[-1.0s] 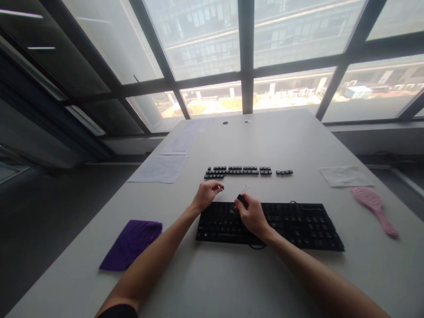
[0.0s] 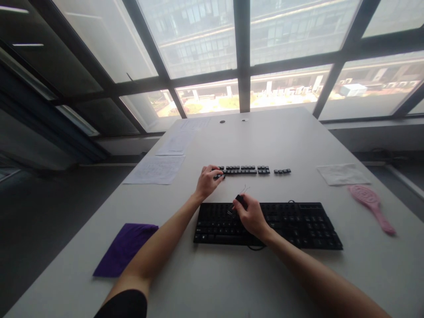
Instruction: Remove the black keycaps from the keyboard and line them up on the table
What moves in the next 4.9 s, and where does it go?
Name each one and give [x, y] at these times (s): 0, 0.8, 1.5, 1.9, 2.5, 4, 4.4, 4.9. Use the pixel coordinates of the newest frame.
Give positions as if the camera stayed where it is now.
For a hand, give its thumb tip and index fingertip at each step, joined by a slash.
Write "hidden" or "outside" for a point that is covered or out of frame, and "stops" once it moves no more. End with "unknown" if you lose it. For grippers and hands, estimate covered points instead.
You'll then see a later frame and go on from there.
wire keycap puller: [239, 199] [235, 206] [240, 208] [244, 203] [248, 198] [250, 196] [244, 202] [239, 215]
black keycap: hidden hidden hidden hidden [236, 211] [228, 176] stops
left hand: [221, 177]/[223, 175] [228, 214]/[233, 217] [238, 220]/[236, 219] [235, 217]/[238, 211] [234, 213]/[234, 210] [231, 193]/[235, 193] [235, 212]/[240, 213] [240, 221]/[240, 221]
right hand: [234, 201]/[235, 207] [233, 212]/[234, 216] [238, 212]/[235, 216] [239, 208]/[237, 212] [243, 201]/[243, 207] [245, 201]/[245, 205] [241, 206]/[244, 213] [241, 217]/[239, 225]

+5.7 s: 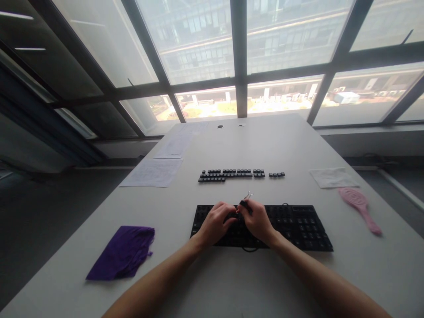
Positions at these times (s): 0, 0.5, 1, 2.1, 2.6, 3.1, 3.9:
wire keycap puller: [244, 202] [246, 200] [246, 200] [251, 197] [244, 204] [237, 219] [248, 206]
black keycap: hidden [226, 189] [228, 180] stops
left hand: [235, 218]/[237, 213] [228, 193]/[228, 188] [229, 183]/[229, 182] [227, 188]/[228, 188] [234, 216]/[240, 216] [240, 224]/[241, 222] [241, 220]/[242, 217]
right hand: [240, 206]/[241, 212] [242, 202]/[243, 209] [241, 202]/[242, 208] [245, 199]/[245, 205] [242, 208]/[244, 214] [241, 220]/[234, 225] [245, 210]/[243, 215]

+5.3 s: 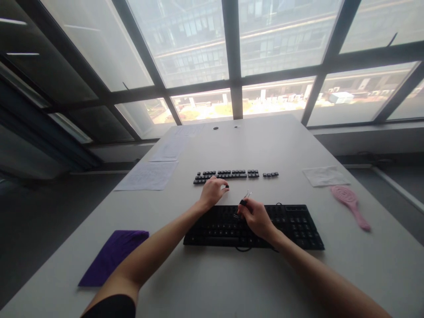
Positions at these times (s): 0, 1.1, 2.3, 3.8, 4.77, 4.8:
wire keycap puller: [243, 202] [252, 198] [240, 215] [247, 202] [253, 199] [253, 200]
left hand: [228, 189]/[228, 187] [224, 183]/[225, 179] [238, 222]/[240, 221] [231, 187]/[231, 185] [237, 202]/[241, 201] [239, 206]/[243, 205]
right hand: [240, 206]/[240, 212] [246, 201]/[245, 207] [241, 217]/[239, 224] [244, 206]/[245, 211] [249, 202]/[251, 208] [249, 203]/[251, 209]

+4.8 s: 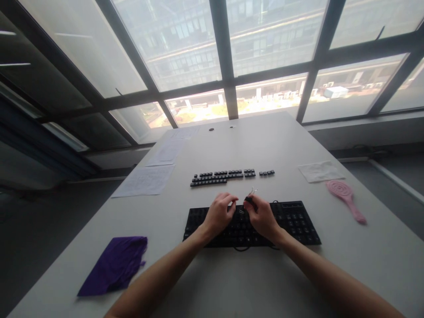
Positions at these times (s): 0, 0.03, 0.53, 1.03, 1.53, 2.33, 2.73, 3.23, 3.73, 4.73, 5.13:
wire keycap puller: [248, 199] [248, 200] [240, 208] [246, 209] [248, 207] [251, 201] [252, 200] [252, 201] [263, 197] [249, 207] [246, 219]
black keycap: hidden hidden hidden hidden hidden hidden [228, 189] [230, 181] stops
left hand: [234, 202]/[238, 202] [235, 206]/[240, 206] [237, 220]/[241, 221] [244, 223]/[243, 221] [242, 220]/[242, 214] [243, 218]/[246, 218] [230, 192]/[230, 191] [229, 184]/[231, 184] [230, 183]/[231, 184] [248, 221]/[248, 219] [246, 221]/[248, 220]
right hand: [245, 202]/[247, 208] [245, 203]/[247, 209] [242, 213]/[243, 218] [243, 214]/[241, 218] [245, 210]/[242, 214] [247, 204]/[247, 209] [248, 204]/[248, 209] [248, 204]/[248, 209] [257, 198]/[256, 201] [248, 211]/[249, 217] [249, 219]/[245, 226]

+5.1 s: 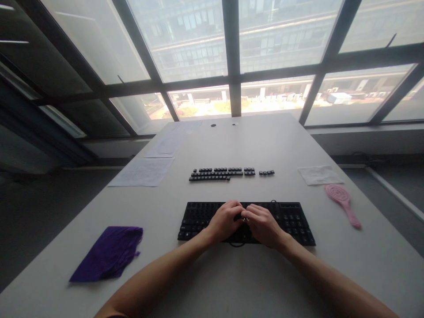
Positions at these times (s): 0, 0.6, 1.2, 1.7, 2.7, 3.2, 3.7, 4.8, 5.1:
wire keycap puller: [244, 216] [254, 204] [257, 198] [256, 199] [256, 199] [257, 200] [252, 205] [261, 198] [261, 197]
black keycap: hidden hidden [236, 195] [232, 179] stops
left hand: [243, 218]/[245, 218] [244, 216]/[247, 208] [236, 197]/[237, 194] [234, 181]/[234, 181] [233, 180]/[233, 179] [237, 191]/[241, 190] [250, 221]/[250, 216] [249, 214]/[255, 210] [250, 212]/[254, 211]
right hand: [247, 217]/[243, 223] [250, 206]/[248, 210] [252, 200]/[253, 207] [252, 201]/[253, 208] [251, 201]/[252, 207] [253, 202]/[253, 208] [251, 208]/[252, 215] [256, 200]/[257, 207] [256, 198]/[257, 205]

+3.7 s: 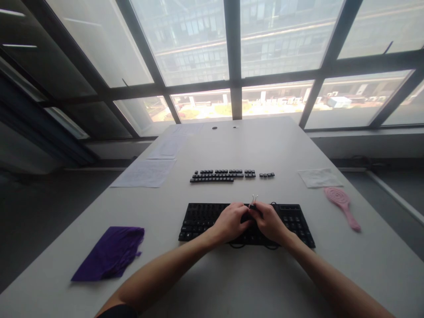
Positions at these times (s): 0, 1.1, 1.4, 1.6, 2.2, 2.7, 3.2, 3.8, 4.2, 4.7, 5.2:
wire keycap puller: [252, 207] [261, 199] [261, 199] [260, 198] [259, 197] [259, 197] [262, 196] [276, 192] stops
black keycap: hidden hidden [253, 205] [253, 205] [242, 192] [237, 180] stops
black keycap: hidden hidden hidden hidden hidden hidden hidden hidden hidden [260, 211] [245, 189]
left hand: [250, 223]/[251, 218] [249, 216]/[255, 211] [250, 213]/[254, 212] [250, 215]/[257, 209] [242, 196]/[243, 193] [237, 183]/[237, 182] [236, 182]/[237, 178] [260, 225]/[261, 217] [260, 220]/[261, 219] [259, 217]/[259, 217] [248, 192]/[248, 191]
right hand: [251, 209]/[252, 216] [256, 202]/[257, 209] [256, 200]/[257, 206] [255, 200]/[257, 206] [255, 199]/[255, 206] [254, 200]/[254, 208] [256, 198]/[256, 205] [273, 190]/[267, 199] [269, 193]/[267, 202] stops

